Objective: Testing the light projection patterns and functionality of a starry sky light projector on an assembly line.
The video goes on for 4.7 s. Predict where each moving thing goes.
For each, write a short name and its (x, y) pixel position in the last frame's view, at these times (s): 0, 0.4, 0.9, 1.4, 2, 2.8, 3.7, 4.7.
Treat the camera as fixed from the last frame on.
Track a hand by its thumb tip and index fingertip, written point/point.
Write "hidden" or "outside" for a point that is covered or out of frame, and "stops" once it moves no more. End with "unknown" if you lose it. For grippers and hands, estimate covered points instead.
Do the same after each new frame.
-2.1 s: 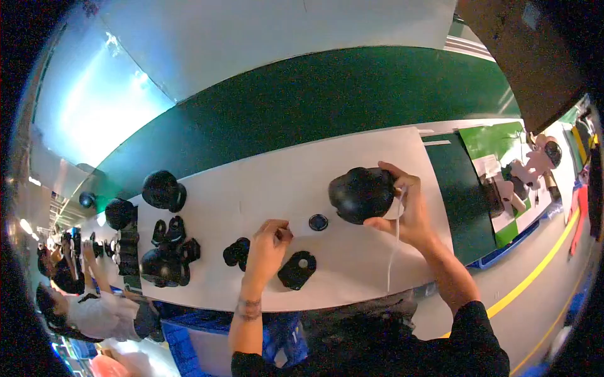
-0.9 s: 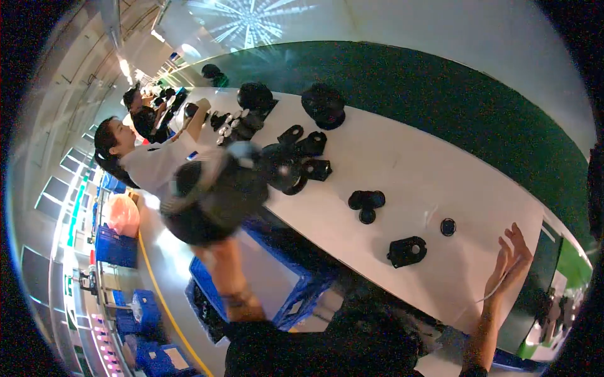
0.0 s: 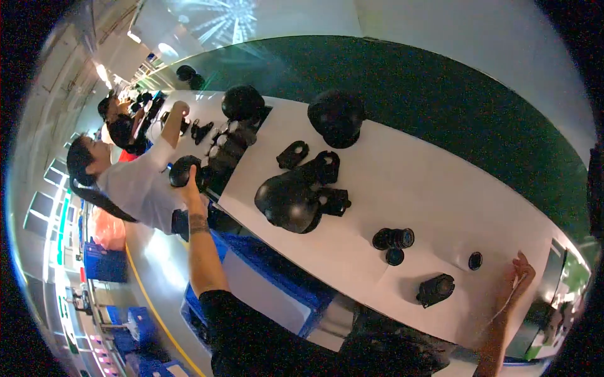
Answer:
black round projector: (288, 202) (288, 202) (290, 194) (285, 196) (507, 296) (498, 293) (487, 293) (490, 287)
white power cable: (501, 307) (501, 310) (506, 297) (493, 310) (525, 331) (501, 324) (512, 346) (505, 331)
clear slide tray with round disc: (474, 260) (474, 260) (474, 260) (474, 260) (474, 260) (449, 222) (456, 223) (456, 223)
left hand: (194, 167)/(180, 173) (185, 169)/(180, 182) (318, 209)/(262, 180) (311, 211)/(249, 182) (489, 330)/(531, 279) (431, 242)/(444, 217) (479, 324)/(490, 293) (475, 317)/(490, 280)
right hand: (517, 267)/(523, 256) (515, 270)/(521, 260) (518, 257)/(512, 254) (519, 267)/(511, 255) (530, 309)/(544, 275) (484, 304)/(534, 288) (503, 330)/(515, 322) (498, 319)/(504, 315)

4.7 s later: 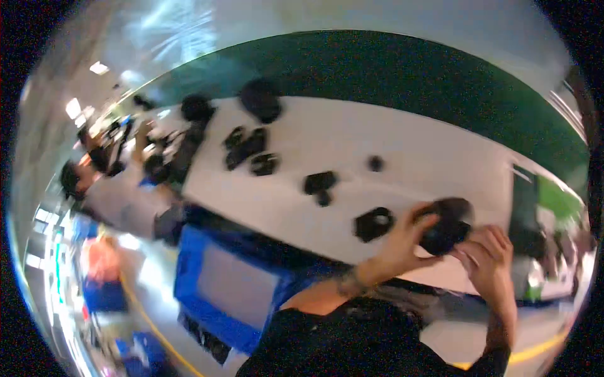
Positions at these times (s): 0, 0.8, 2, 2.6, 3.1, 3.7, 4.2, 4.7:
black round projector: (444, 225) (436, 222) (456, 210) (459, 213) (448, 215) (445, 208) (445, 204) (452, 192)
white power cable: (471, 267) (423, 260) (456, 267) (461, 268) (452, 269) (442, 255) (436, 253) (447, 238)
black slide tray: hidden hidden (393, 198) (398, 176) stops
left hand: (436, 260)/(435, 215) (420, 249)/(413, 190) (376, 191)/(376, 188) (366, 242)/(370, 217) (362, 235)/(367, 210) (399, 201)/(394, 181) (409, 209)/(403, 181) (363, 177)/(358, 149)
right hand: (457, 254)/(461, 248) (422, 248)/(468, 210) (441, 242)/(489, 199) (445, 244)/(490, 201) (436, 248)/(479, 202) (434, 240)/(474, 193) (435, 232)/(472, 188) (444, 214)/(478, 175)

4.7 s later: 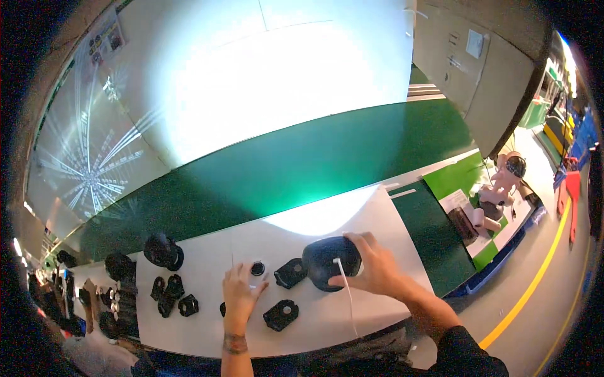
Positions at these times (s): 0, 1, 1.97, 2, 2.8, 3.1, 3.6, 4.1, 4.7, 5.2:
black round projector: (331, 263) (329, 275) (325, 273) (329, 272) (324, 274) (323, 275) (322, 273) (325, 274) stops
white power cable: (349, 298) (354, 312) (333, 319) (336, 317) (330, 321) (318, 315) (326, 316) (334, 318) (341, 315) (336, 315)
clear slide tray with round disc: (257, 270) (290, 294) hidden hidden hidden hidden hidden hidden hidden hidden
left hand: (266, 284)/(250, 265) (295, 303)/(295, 288) (326, 287)/(308, 256) (327, 286)/(310, 257) (279, 272)/(271, 256) (289, 275)/(284, 262) (297, 278)/(291, 260) (317, 287)/(307, 261) (322, 286)/(311, 262) (316, 283)/(308, 266)
right hand: (334, 283)/(348, 235) (342, 300)/(344, 253) (333, 254)/(327, 241) (331, 254)/(324, 241) (366, 243)/(374, 250) (377, 314)/(394, 301) (348, 327)/(366, 314) (327, 258)/(315, 243) (323, 255)/(313, 249) (321, 256)/(312, 252)

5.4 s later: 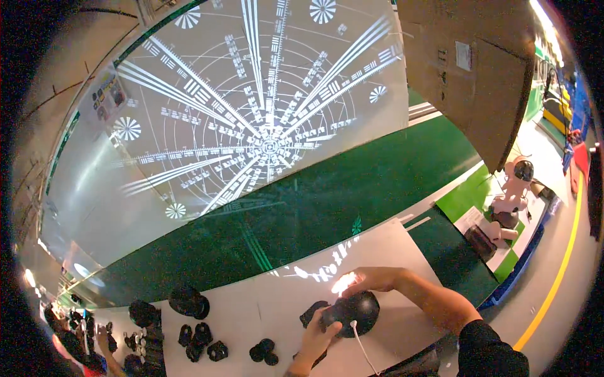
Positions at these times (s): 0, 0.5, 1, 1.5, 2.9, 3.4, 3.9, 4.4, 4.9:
black round projector: (352, 314) (351, 313) (350, 313) (350, 314) (345, 329) stops
white power cable: (363, 351) (362, 350) (360, 351) (360, 353) (351, 364) (351, 364) (351, 364) (351, 364) (357, 359)
left hand: (341, 324)/(331, 309) (340, 323)/(330, 308) (337, 322)/(329, 310) (335, 322)/(328, 312) (280, 326)/(283, 321) (284, 325)/(286, 321) (285, 326)/(287, 321) (304, 364)/(286, 352) (317, 373)/(299, 361)
right hand: (343, 297)/(334, 293) (342, 298)/(333, 293) (346, 298)/(349, 297) (342, 291)/(335, 285) (378, 275)/(377, 280) (379, 275)/(378, 280) (379, 274)/(378, 279) (377, 310)/(365, 284) (371, 346)/(353, 300)

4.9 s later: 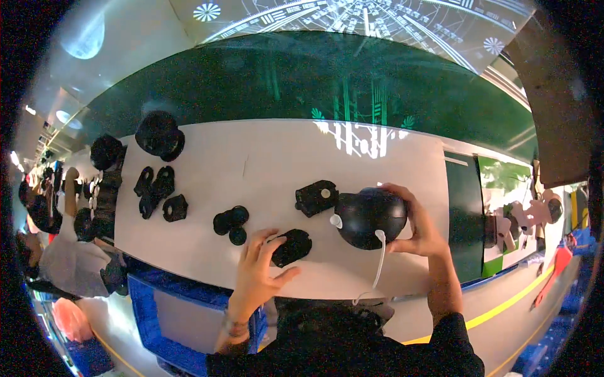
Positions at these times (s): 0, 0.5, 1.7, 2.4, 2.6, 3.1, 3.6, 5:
black round projector: (371, 218) (376, 220) (378, 213) (372, 206) (373, 205) (371, 204) (368, 205) (364, 206)
white power cable: (379, 269) (384, 269) hidden (386, 268) (386, 266) (387, 266) (389, 270) (392, 274)
left hand: (297, 263)/(284, 239) (341, 227)/(331, 219) (363, 254)/(370, 185) (350, 242)/(364, 181) (350, 242)/(364, 181) (352, 243)/(366, 176) (346, 246)/(358, 176) (339, 243)/(355, 164)
right hand: (384, 257)/(388, 187) (387, 255)/(391, 192) (383, 253)/(379, 216) (373, 245)/(369, 210) (373, 245)/(369, 211) (373, 244)/(368, 212) (370, 242)/(369, 212) (369, 245)/(377, 205)

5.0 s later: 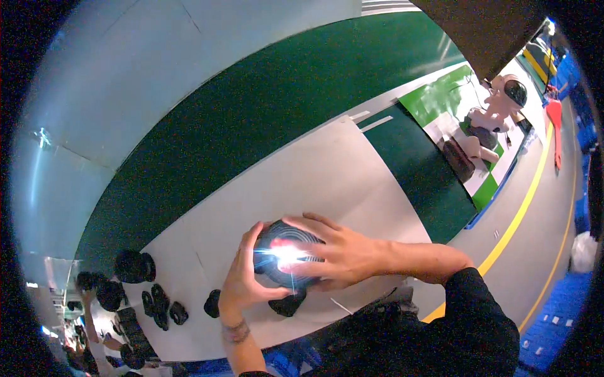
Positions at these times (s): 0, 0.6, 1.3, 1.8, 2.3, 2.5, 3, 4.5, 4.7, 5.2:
black round projector: (289, 254) (296, 253) (301, 252) (303, 251) (303, 252) (303, 252) (300, 252) (297, 245) stops
white power cable: (342, 305) (327, 302) (340, 294) (344, 293) (342, 293) (342, 294) (335, 297) (326, 293) stops
clear slide tray with round disc: hidden hidden (266, 275) (252, 293) stops
black slide tray: (287, 303) (287, 303) (287, 303) (287, 303) (287, 304) (269, 307) hidden hidden hidden hidden
left hand: (291, 291)/(260, 222) (285, 295)/(254, 275) (252, 291)/(253, 287) (252, 314)/(239, 305) (300, 316)/(286, 304) (280, 319)/(266, 306) (303, 280)/(264, 254) (310, 276)/(264, 232) stops
right hand: (310, 287)/(284, 262) (299, 275)/(301, 198) (307, 264)/(299, 196) (310, 261)/(301, 199) (311, 265)/(303, 200) (310, 265)/(301, 201) (304, 271)/(298, 208) (287, 231)/(274, 213) (287, 232)/(275, 214) (291, 235)/(274, 213)

